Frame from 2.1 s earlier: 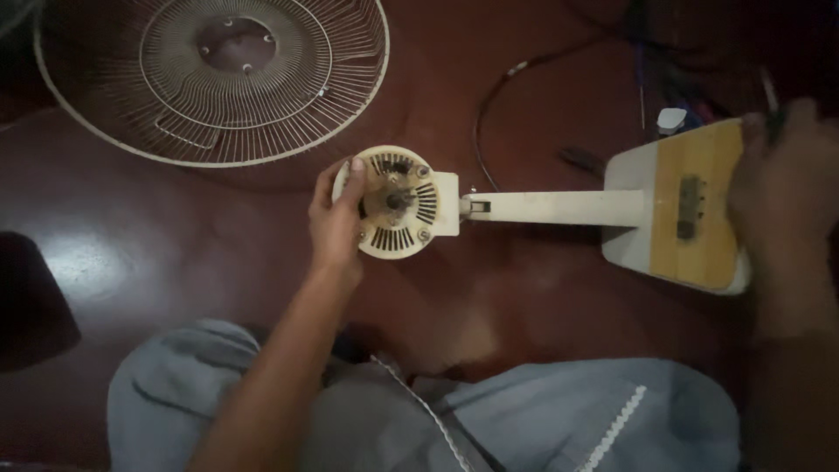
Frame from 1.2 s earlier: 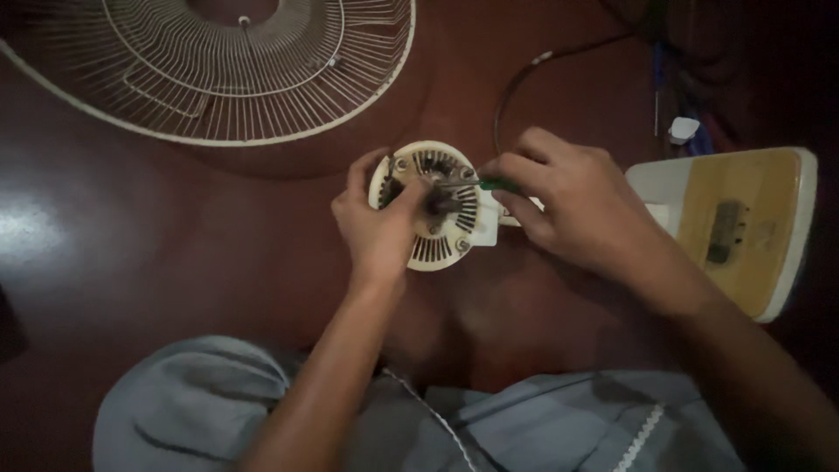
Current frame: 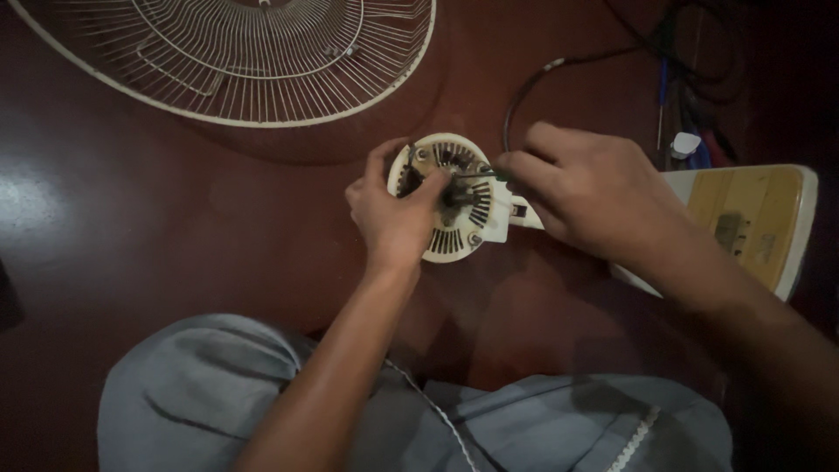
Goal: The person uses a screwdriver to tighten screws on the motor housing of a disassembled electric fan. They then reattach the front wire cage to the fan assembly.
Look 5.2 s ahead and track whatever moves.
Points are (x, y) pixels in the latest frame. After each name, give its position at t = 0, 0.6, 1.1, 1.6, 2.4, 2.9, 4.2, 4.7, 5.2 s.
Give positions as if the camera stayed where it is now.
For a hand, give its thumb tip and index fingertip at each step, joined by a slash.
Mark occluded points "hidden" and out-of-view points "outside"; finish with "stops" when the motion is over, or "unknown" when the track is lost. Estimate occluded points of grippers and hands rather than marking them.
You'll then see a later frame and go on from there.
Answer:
green-handled screwdriver: (496, 173) (507, 159) (497, 166) (490, 169) (496, 167) (492, 165) (508, 170) (517, 170) (507, 169)
left hand: (444, 177)/(406, 144) (437, 170)/(404, 141) (432, 167)/(404, 142) (432, 167)/(403, 141) (432, 164)/(404, 139) (430, 165)/(402, 139) (430, 154)/(400, 130) (436, 156)/(406, 133) (434, 162)/(410, 138)
right hand: (509, 199)/(504, 165) (504, 166)/(516, 159) (510, 188)/(503, 159) (495, 167)/(520, 168) (502, 183)/(505, 160) (499, 156)/(524, 166) (510, 186)/(517, 154) (517, 186)/(521, 159) (508, 184)/(516, 159)

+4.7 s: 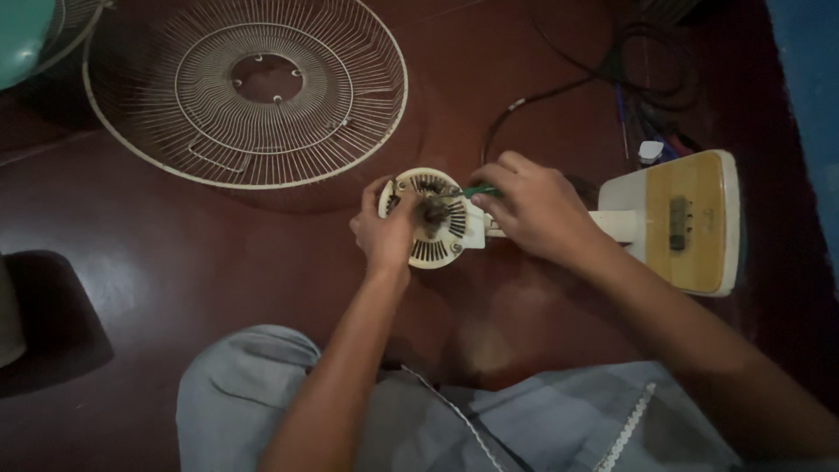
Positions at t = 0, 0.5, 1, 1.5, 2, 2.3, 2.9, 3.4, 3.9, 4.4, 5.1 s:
green-handled screwdriver: (472, 191) (465, 193) (452, 186) (457, 189) (469, 183) (471, 187) (464, 189) stops
right hand: (474, 204)/(474, 183) (467, 203)/(471, 184) (451, 168)/(474, 179) (470, 197)/(474, 179) (471, 180)/(488, 180) (483, 201)/(483, 175) (472, 199)/(474, 180) (470, 204)/(473, 182) (463, 206)/(470, 192) (464, 185)/(477, 175) (487, 201)/(469, 181)

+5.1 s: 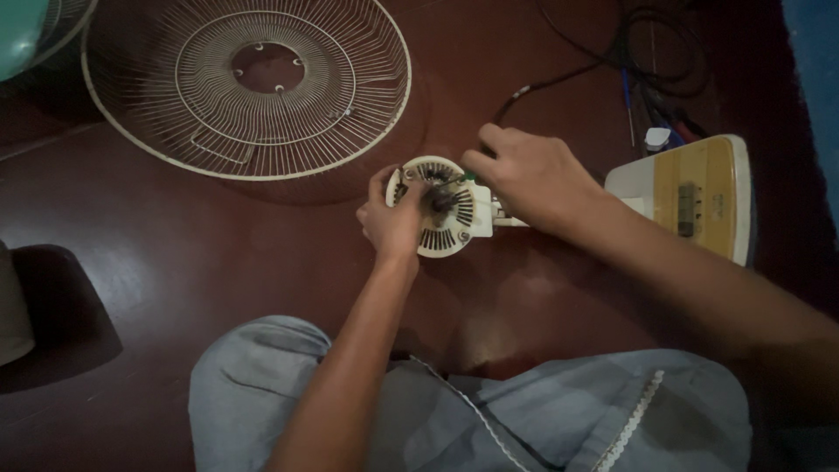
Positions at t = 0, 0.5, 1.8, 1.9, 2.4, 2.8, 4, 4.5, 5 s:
green-handled screwdriver: (468, 177) (468, 173) (448, 181) (448, 178) (457, 178) (451, 183) (474, 177) (465, 178) (459, 178)
right hand: (495, 185)/(478, 165) (471, 184)/(482, 167) (476, 177)/(472, 166) (473, 176)/(473, 163) (481, 171)/(490, 159) (478, 175)/(496, 171) (480, 187)/(491, 171) (473, 186)/(488, 171) (463, 182)/(494, 176)

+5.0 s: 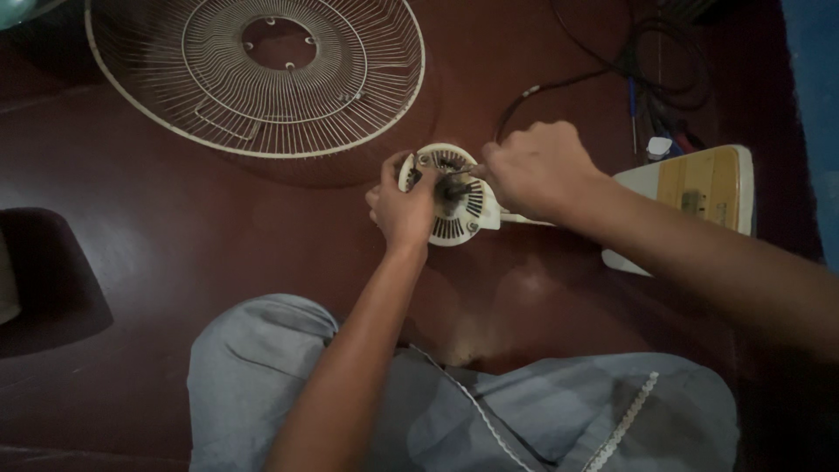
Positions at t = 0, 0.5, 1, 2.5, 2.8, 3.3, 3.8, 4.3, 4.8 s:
green-handled screwdriver: (475, 169) (470, 173) (468, 174) (473, 171) (488, 167) (500, 210) (482, 219) stops
left hand: (435, 169)/(408, 154) (436, 171)/(408, 152) (436, 171)/(407, 154) (444, 174)/(406, 150) (445, 176)/(406, 152) (414, 155)/(407, 154) stops
right hand: (479, 173)/(508, 169) (502, 166)/(501, 149) (496, 164)/(515, 163) (481, 175)/(513, 179) (489, 176)/(509, 159) (501, 221)/(514, 202) (485, 222)/(507, 221) (482, 214)/(504, 217) (484, 219)/(507, 223)

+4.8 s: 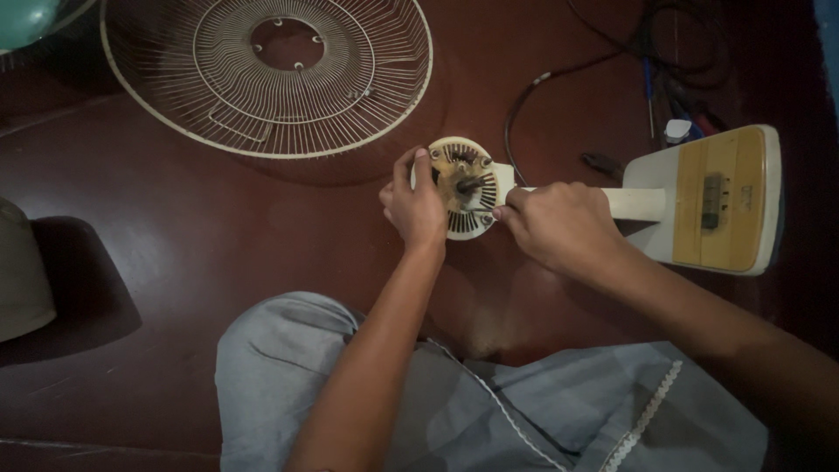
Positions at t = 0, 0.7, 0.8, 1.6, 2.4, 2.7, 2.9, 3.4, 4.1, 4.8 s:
green-handled screwdriver: (493, 211) (491, 210) (490, 209) (486, 207) (491, 207) (479, 199) (486, 194) (505, 182) (532, 166) (500, 161)
right hand: (497, 212)/(520, 215) (495, 210)/(517, 211) (496, 210)/(516, 211) (491, 209)/(519, 212) (496, 220)/(511, 201) (507, 205)/(514, 200) (503, 201)/(514, 197) (495, 214)/(500, 207) (534, 169)/(527, 157) (506, 166)/(497, 158)

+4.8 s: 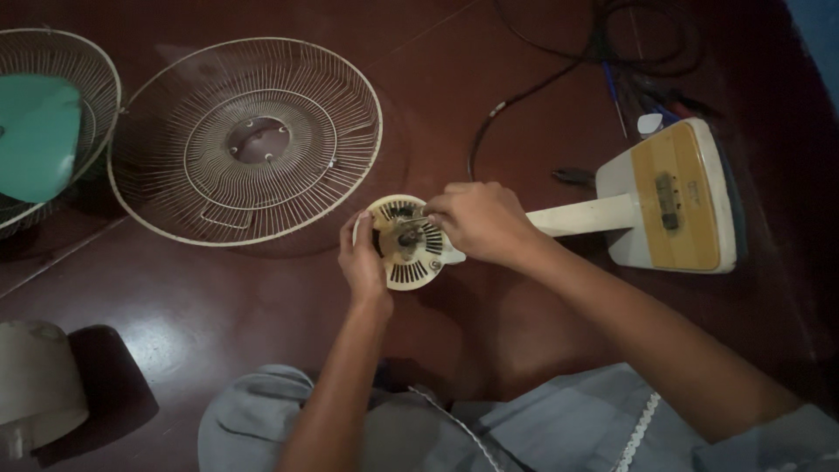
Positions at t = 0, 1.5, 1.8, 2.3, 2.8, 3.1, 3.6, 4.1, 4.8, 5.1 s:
green-handled screwdriver: (430, 216) hidden hidden hidden (415, 215) (438, 208) (448, 251) (437, 254) (420, 248) hidden
right hand: (434, 221)/(428, 214) (427, 216)/(434, 206) (431, 213)/(446, 208) (430, 216)/(447, 213) (435, 215)/(445, 211) (444, 215)/(465, 222) (445, 257)/(465, 255) (437, 260)/(458, 256) (437, 244)/(449, 239) (436, 238)/(449, 231)

